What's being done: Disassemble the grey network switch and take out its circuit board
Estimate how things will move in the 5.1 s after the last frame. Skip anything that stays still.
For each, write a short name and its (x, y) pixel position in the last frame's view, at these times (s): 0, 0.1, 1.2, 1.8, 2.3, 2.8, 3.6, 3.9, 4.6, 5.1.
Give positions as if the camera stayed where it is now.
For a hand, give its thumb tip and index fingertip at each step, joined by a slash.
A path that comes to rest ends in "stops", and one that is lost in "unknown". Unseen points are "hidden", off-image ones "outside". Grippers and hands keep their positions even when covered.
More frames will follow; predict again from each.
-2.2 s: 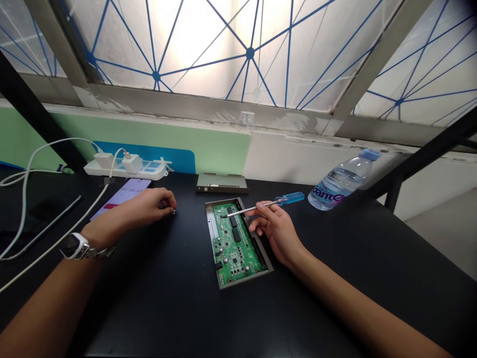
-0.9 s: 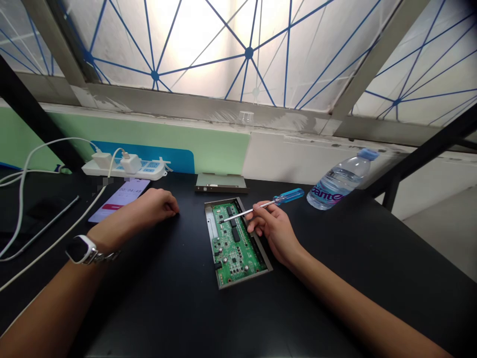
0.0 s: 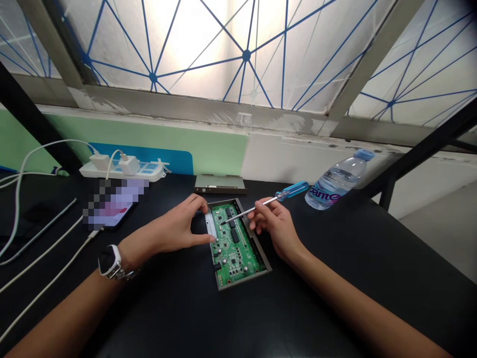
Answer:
blue-handled screwdriver: (268, 202) (275, 196) (228, 158) stops
left hand: (213, 236)/(207, 216) (215, 234)/(207, 217) (216, 212)/(224, 199) (217, 212)/(224, 199) (224, 199)/(229, 190) (226, 192)/(231, 194) (226, 194)/(231, 194) (222, 200)/(230, 196) (218, 202)/(225, 202) (226, 196)/(233, 193)
right hand: (255, 200)/(259, 205) (259, 195)/(262, 202) (219, 171)/(227, 181) (220, 174)/(225, 182) (220, 179)/(223, 184) (216, 172)/(231, 175) (216, 162)/(236, 170) (217, 160)/(237, 171) (217, 160)/(228, 167) (216, 158)/(237, 167)

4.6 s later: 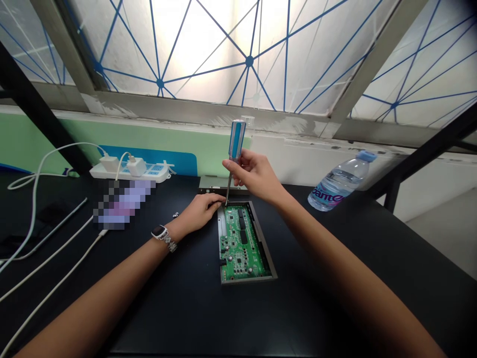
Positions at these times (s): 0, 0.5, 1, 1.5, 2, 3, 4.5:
left hand: (222, 202)/(229, 202) (230, 196)/(236, 194) (230, 197)/(235, 197) (231, 194)/(237, 190) (233, 195)/(234, 193) (236, 196)/(236, 195) (232, 195)/(231, 194)
right hand: (223, 162)/(232, 168) (222, 160)/(241, 169) (223, 160)/(242, 169) (226, 162)/(231, 167) (226, 179)/(232, 183) (223, 180)/(229, 180) (225, 182)/(226, 180)

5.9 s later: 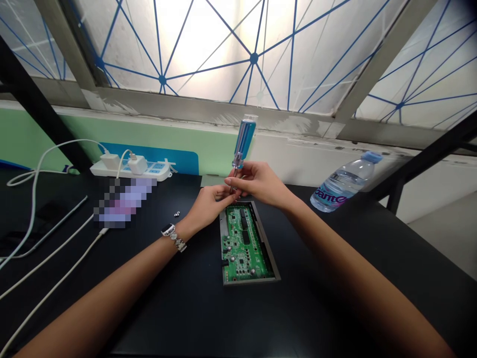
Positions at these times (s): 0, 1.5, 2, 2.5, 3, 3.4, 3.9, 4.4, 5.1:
blue-handled screwdriver: (238, 163) (233, 162) (243, 164) (285, 191) (279, 205) (283, 206) (280, 208) (278, 207) (282, 208)
small screw: hidden hidden hidden (232, 212) (231, 221) (232, 215) (233, 218) (232, 219) (198, 216)
left hand: (241, 194)/(240, 198) (237, 194)/(235, 199) (228, 200)/(229, 194) (223, 219)/(224, 208) (228, 224)/(230, 226) (228, 219)/(230, 216) (228, 220)/(230, 221) (229, 221)/(233, 221) (189, 209)/(190, 211)
right hand: (226, 181)/(229, 181) (223, 182)/(226, 181) (231, 179)/(230, 182) (271, 193)/(272, 193) (267, 208)/(274, 206) (270, 206)/(277, 204) (269, 208)/(276, 206) (268, 206)/(273, 209) (270, 204)/(275, 209)

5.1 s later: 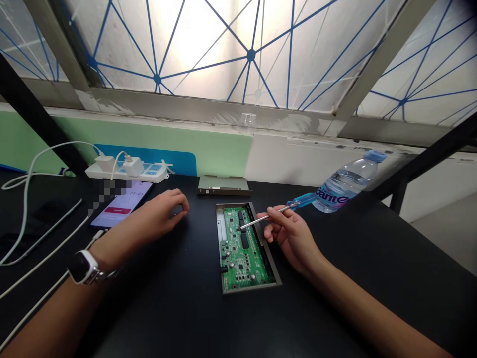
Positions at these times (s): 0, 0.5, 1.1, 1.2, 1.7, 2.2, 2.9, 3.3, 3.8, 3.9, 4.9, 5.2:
blue-handled screwdriver: (281, 211) (277, 213) (276, 214) (277, 214) (292, 226) (313, 216) (285, 230) (275, 230) (259, 200) stops
green circuit board: (244, 250) (244, 250) (244, 250) (244, 250) (244, 250) (247, 262) (243, 247) (240, 244) (237, 239) (235, 239) (227, 241) (227, 225)
grey metal switch base tray: (247, 249) (247, 249) (247, 249) (247, 249) (247, 249) (252, 260) (247, 247) (244, 244) (243, 241) (243, 240) (242, 241) (255, 275)
small screw: (194, 219) (175, 218) hidden hidden hidden hidden hidden hidden hidden hidden hidden hidden
left hand: (185, 212)/(186, 214) (174, 220)/(177, 217) (175, 217)/(178, 220) (174, 217)/(178, 220) (212, 216)/(220, 209) (267, 263)/(273, 249) (220, 203)/(225, 206) (226, 199)/(225, 204) (224, 197)/(222, 201) (223, 196)/(222, 201) (218, 193)/(206, 207) (221, 180)/(224, 195)
right hand: (268, 207)/(274, 212) (266, 211)/(273, 215) (265, 211)/(271, 216) (265, 211)/(270, 217) (275, 203)/(277, 214) (294, 195)/(294, 204) (272, 219)/(274, 223) (267, 220)/(270, 220) (237, 227)/(247, 230) (237, 226)/(246, 229) (227, 224)/(237, 235) (228, 208)/(237, 224)

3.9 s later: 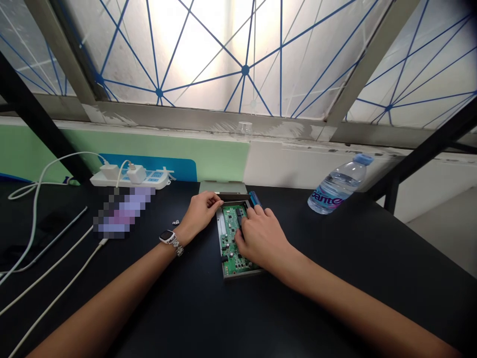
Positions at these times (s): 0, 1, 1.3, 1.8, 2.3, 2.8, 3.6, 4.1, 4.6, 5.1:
green circuit board: (236, 241) (228, 243) (227, 227) (234, 225) (244, 227) (241, 225) (238, 231) (236, 217) (234, 214) (239, 209)
left hand: (223, 201)/(222, 205) (218, 197)/(207, 211) (221, 186)/(224, 199) (236, 200)/(238, 201) (224, 210)/(232, 203) (227, 211)/(232, 212) (216, 216)/(227, 214) (231, 226)/(223, 217) (234, 223)/(220, 212) (230, 221)/(232, 209)
right hand: (237, 228)/(245, 231) (227, 226)/(237, 237) (228, 211)/(236, 226) (230, 206)/(237, 212) (252, 206)/(252, 214) (252, 217)/(257, 226) (263, 216)/(255, 207) (250, 243)/(253, 205) (244, 255)/(242, 221) (257, 222)/(248, 208)

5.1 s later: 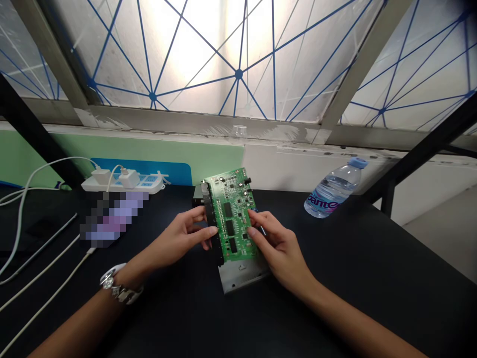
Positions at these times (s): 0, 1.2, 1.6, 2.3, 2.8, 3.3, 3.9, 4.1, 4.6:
green circuit board: (230, 216) (222, 218) (224, 223) (221, 221) (228, 215) (227, 211) (228, 212) (227, 212) (233, 214)
left hand: (221, 229)/(224, 216) (232, 233)/(211, 197) (178, 193)/(203, 201) (172, 201)/(195, 201) (193, 197)/(183, 183) (203, 204)/(202, 190) (204, 202)/(210, 216) (200, 199)/(211, 218) (199, 198)/(214, 209)
right hand: (249, 230)/(240, 214) (240, 242)/(231, 225) (244, 241)/(235, 229) (250, 232)/(247, 221) (246, 238)/(246, 236) (241, 239)/(268, 250) (240, 240)/(259, 249) (240, 240)/(260, 249) (245, 232)/(242, 225)

